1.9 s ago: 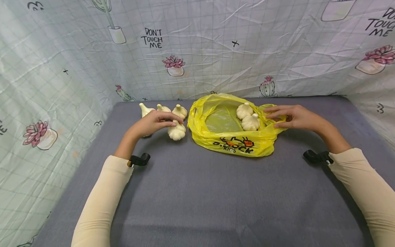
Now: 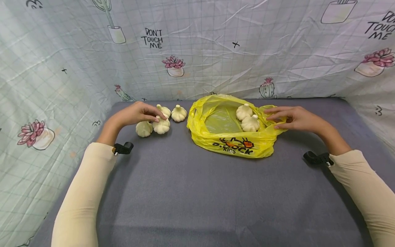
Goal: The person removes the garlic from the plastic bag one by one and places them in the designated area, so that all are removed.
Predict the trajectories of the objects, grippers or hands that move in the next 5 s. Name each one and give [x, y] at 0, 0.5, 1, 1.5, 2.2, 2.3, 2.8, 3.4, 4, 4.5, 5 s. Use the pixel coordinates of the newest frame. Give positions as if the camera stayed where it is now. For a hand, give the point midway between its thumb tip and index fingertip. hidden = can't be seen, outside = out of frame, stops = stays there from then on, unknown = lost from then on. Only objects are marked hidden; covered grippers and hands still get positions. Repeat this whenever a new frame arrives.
left hand: [161, 120] [163, 121] [162, 122] [160, 122] [158, 123] [158, 123] [158, 122] [172, 116] [195, 121] [207, 119] [220, 119]

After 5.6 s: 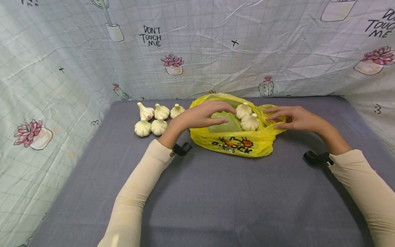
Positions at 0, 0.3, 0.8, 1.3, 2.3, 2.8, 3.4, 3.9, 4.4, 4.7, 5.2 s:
white garlic bulb: [243, 111] [243, 111] [243, 111] [243, 111] [243, 112] [241, 114] [234, 114] [227, 117] [222, 119] [216, 122] [206, 125]
left hand: [232, 118] [234, 115] [238, 111] [234, 102] [243, 105] [244, 107] [241, 105] [234, 108] [228, 110] [222, 114] [212, 118]

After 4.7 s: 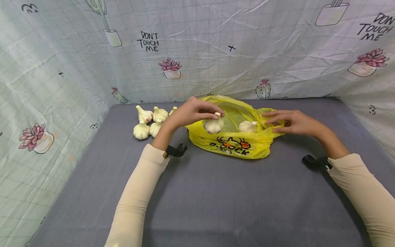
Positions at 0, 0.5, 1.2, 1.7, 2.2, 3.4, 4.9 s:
white garlic bulb: [214, 125] [204, 128] [186, 134] [176, 132] [171, 132] [170, 125] [175, 127]
left hand: [219, 117] [209, 121] [186, 126] [175, 124] [171, 124] [170, 118] [174, 121]

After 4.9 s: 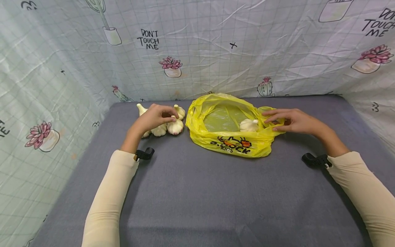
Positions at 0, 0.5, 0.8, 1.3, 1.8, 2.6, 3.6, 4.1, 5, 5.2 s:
white garlic bulb: [249, 126] [249, 126] [249, 126] [249, 126] [249, 126] [249, 126] [248, 126] [248, 127] [241, 122] [237, 120]
left hand: [175, 120] [180, 117] [189, 115] [206, 116] [220, 120] [237, 118] [259, 125] [257, 124] [248, 114] [244, 113]

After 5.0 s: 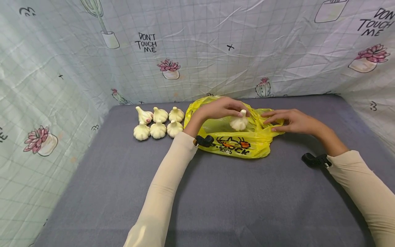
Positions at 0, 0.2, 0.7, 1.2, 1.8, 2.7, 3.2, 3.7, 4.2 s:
white garlic bulb: [239, 123] [235, 121] [222, 122] [208, 126] [193, 133] [161, 146] [146, 147] [135, 148] [137, 148]
left hand: [246, 115] [241, 114] [227, 115] [213, 120] [197, 128] [164, 141] [146, 143] [132, 144] [133, 144]

